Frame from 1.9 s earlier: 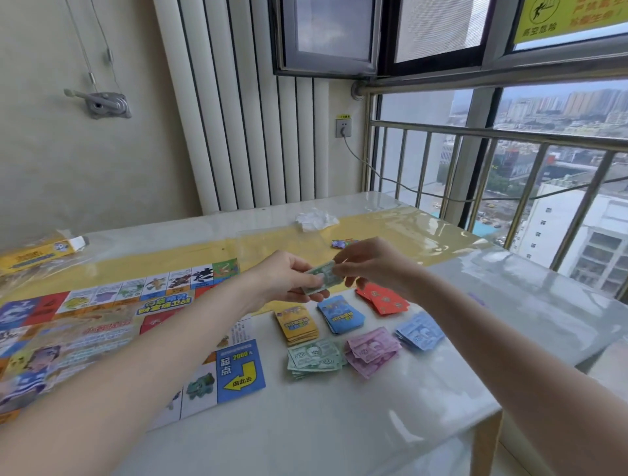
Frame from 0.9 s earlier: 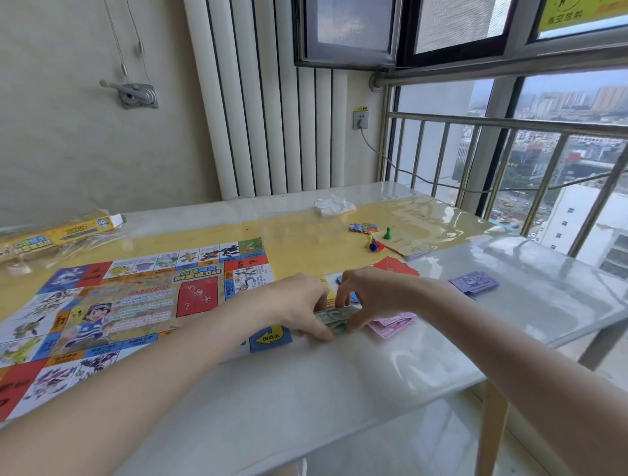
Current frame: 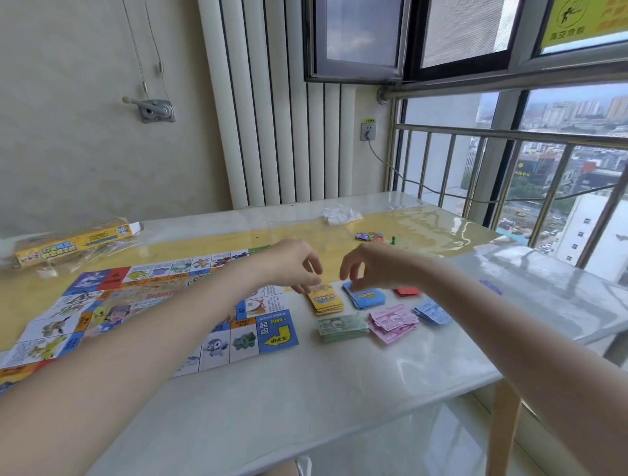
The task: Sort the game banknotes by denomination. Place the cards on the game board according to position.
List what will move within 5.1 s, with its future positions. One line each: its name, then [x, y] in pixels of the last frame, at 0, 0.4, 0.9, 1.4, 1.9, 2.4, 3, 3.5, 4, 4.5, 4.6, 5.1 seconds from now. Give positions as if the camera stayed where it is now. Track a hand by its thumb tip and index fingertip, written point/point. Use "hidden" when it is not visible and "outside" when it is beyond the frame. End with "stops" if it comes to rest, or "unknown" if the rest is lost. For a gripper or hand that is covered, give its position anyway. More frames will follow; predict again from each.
stack of red chance cards: [407, 291] [407, 291] [407, 291] [403, 283] [398, 253] [397, 258] [328, 249] [260, 239] [225, 242] [206, 244] [208, 248] [231, 276]
left hand: [321, 277]/[323, 272] [338, 257]/[341, 253] [385, 265]/[381, 256] [401, 283]/[385, 271] [392, 252]/[391, 245] [390, 267]/[400, 265] [324, 221]/[332, 225] [265, 214]/[282, 224] [225, 213]/[249, 233] [204, 232]/[222, 226] [206, 243]/[218, 237] [206, 308]/[209, 267]
right hand: [351, 284]/[341, 277] [382, 235]/[363, 238] [413, 236]/[385, 238] [400, 287]/[407, 279] [399, 257]/[395, 253] [396, 265]/[396, 264] [308, 229]/[304, 214] [253, 230]/[263, 220] [216, 261]/[228, 237] [205, 270]/[212, 247] [209, 276]/[214, 253] [231, 294]/[230, 272]

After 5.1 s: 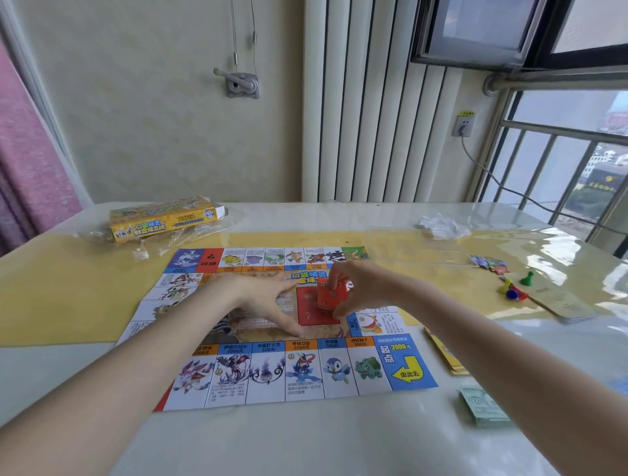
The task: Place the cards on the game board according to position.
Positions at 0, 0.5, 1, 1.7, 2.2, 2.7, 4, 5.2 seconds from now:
stack of red chance cards: [334, 295] [317, 298] stops
deck of yellow cards: [448, 355] [448, 355] [448, 355] [448, 355] [451, 339] [427, 268] [359, 254] [311, 243]
yellow character card: hidden hidden hidden hidden hidden hidden [369, 254] [336, 251]
left hand: [306, 332]/[303, 275] [305, 327]/[303, 272] [322, 277]/[316, 248] [463, 368]/[438, 319] [467, 371]/[438, 327] [434, 245]/[461, 272] [364, 243]/[367, 247] [327, 255]/[330, 244]
right hand: [333, 317]/[329, 288] [316, 314]/[313, 292] [325, 287]/[324, 269] [469, 367]/[437, 315] [469, 375]/[437, 316] [421, 297]/[427, 266] [380, 240]/[382, 247] [367, 230]/[359, 225]

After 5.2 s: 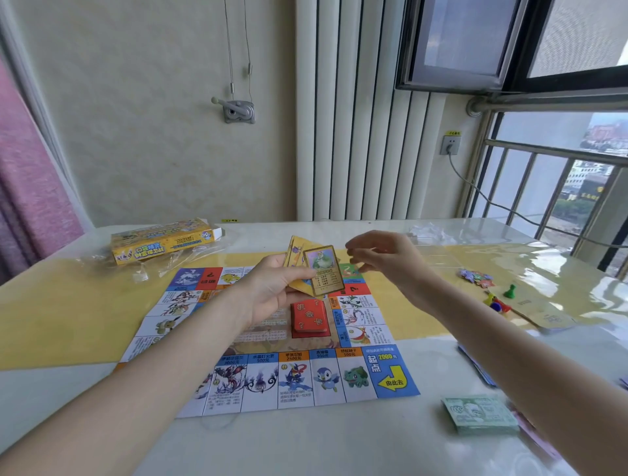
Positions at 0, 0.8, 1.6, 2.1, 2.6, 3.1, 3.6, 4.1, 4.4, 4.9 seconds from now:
deck of yellow cards: [301, 263] [298, 302] [261, 291] [229, 249] [237, 254] [244, 256] [269, 275] [260, 265] [270, 280] [260, 258]
yellow character card: [324, 270] [322, 323] [295, 301] [269, 249] [271, 256] [267, 256] [261, 255] stops
yellow character card: hidden hidden hidden hidden hidden hidden [280, 251] [282, 268] [294, 281] [319, 241]
left hand: [316, 274]/[319, 264] [312, 323]/[317, 309] [277, 298]/[276, 286] [234, 251]/[230, 243] [241, 256]/[239, 248] [253, 259]/[248, 252] [269, 262]/[280, 266] [276, 270]/[278, 265] [288, 283]/[291, 276] [268, 259]/[270, 254]
right hand: [353, 250]/[346, 245] [327, 310]/[326, 293] [303, 286]/[296, 281] [274, 252]/[281, 248] [269, 257]/[274, 248] [259, 241]/[264, 249] [296, 246]/[294, 246] [314, 254]/[305, 248] [300, 299]/[299, 269] [326, 240]/[320, 243]

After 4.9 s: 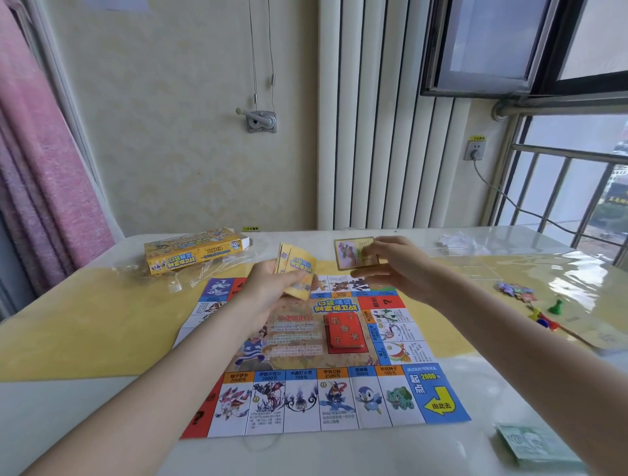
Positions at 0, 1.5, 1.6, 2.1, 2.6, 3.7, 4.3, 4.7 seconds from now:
deck of yellow cards: [296, 270] [314, 273] [317, 277] [308, 281] [307, 274] [179, 282] [163, 270] [169, 276]
yellow character card: [356, 253] hidden [335, 265] stops
yellow character card: hidden hidden hidden [328, 277] [329, 277] [225, 282] [171, 299] [166, 309]
left hand: [305, 271]/[306, 266] [324, 271]/[319, 269] [324, 268]/[315, 272] [320, 273]/[324, 278] [325, 278]/[322, 273] [192, 283]/[186, 277] [173, 270]/[167, 266] [180, 277]/[178, 272]
right hand: [363, 252]/[357, 255] [326, 266]/[334, 268] [335, 272]/[343, 272] [339, 298]/[336, 294] [351, 284]/[348, 282] [246, 280]/[248, 277] [189, 297]/[199, 294] [208, 278]/[209, 280]

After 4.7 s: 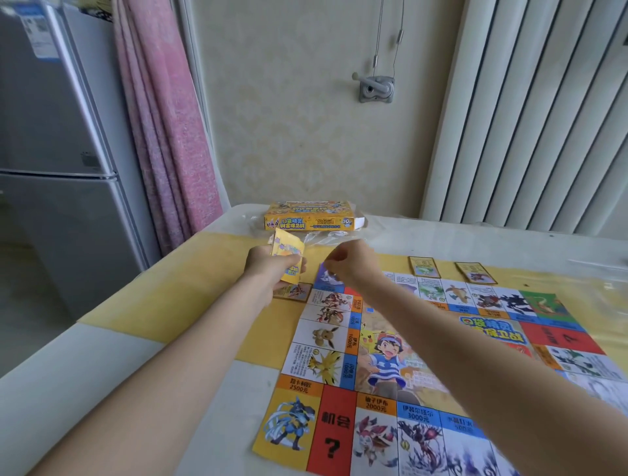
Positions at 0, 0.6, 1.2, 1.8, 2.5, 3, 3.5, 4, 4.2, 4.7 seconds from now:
deck of yellow cards: [287, 255] [333, 230] [348, 252] [334, 251] [368, 269] [415, 277] [566, 425] [575, 453] [581, 447] [562, 412]
yellow card with green creature: hidden hidden hidden [351, 260] [408, 282] [461, 309] outside outside outside outside
left hand: [299, 258]/[297, 252] [350, 236]/[344, 230] [354, 251]/[359, 250] [336, 249]/[340, 246] [386, 278]/[385, 269] [437, 298]/[435, 282] [581, 457]/[588, 439] outside/[588, 458] outside/[596, 455] [587, 449]/[566, 413]
right hand: [327, 263]/[326, 265] [356, 231]/[350, 245] [364, 251]/[368, 255] [364, 258]/[368, 257] [429, 285]/[420, 278] [450, 279]/[458, 275] outside outside outside outside

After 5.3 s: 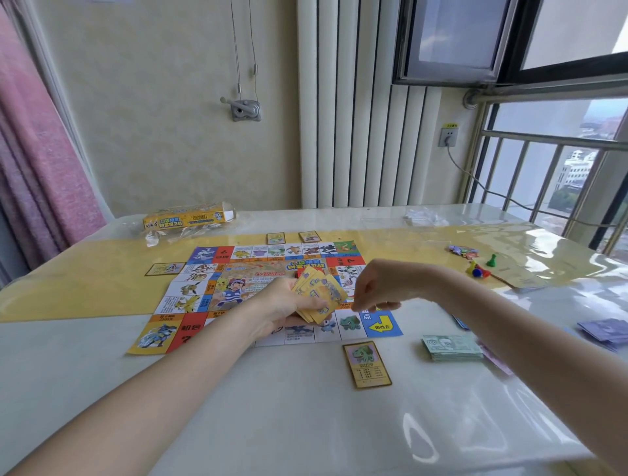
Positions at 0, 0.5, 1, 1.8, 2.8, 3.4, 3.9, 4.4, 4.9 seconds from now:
deck of yellow cards: [319, 294] [297, 266] [277, 250] [221, 238] [147, 254] [160, 263] [154, 258] [150, 256] [195, 250]
yellow character card: hidden [318, 244] [300, 255] [283, 251] [156, 286] [156, 290] [156, 290] [156, 290] hidden
left hand: [327, 304]/[324, 291] [304, 251]/[309, 257] [291, 258]/[285, 255] [227, 247]/[232, 239] [151, 273]/[154, 265] [158, 278]/[164, 271] [155, 275]/[160, 267] [154, 269]/[156, 261] [204, 253]/[203, 250]
right hand: [349, 304]/[358, 307] [330, 235]/[330, 235] [317, 257]/[314, 250] [291, 242]/[293, 235] [161, 286]/[167, 273] [185, 292]/[201, 272] [187, 295]/[199, 275] [175, 274]/[173, 272] [196, 250]/[210, 254]

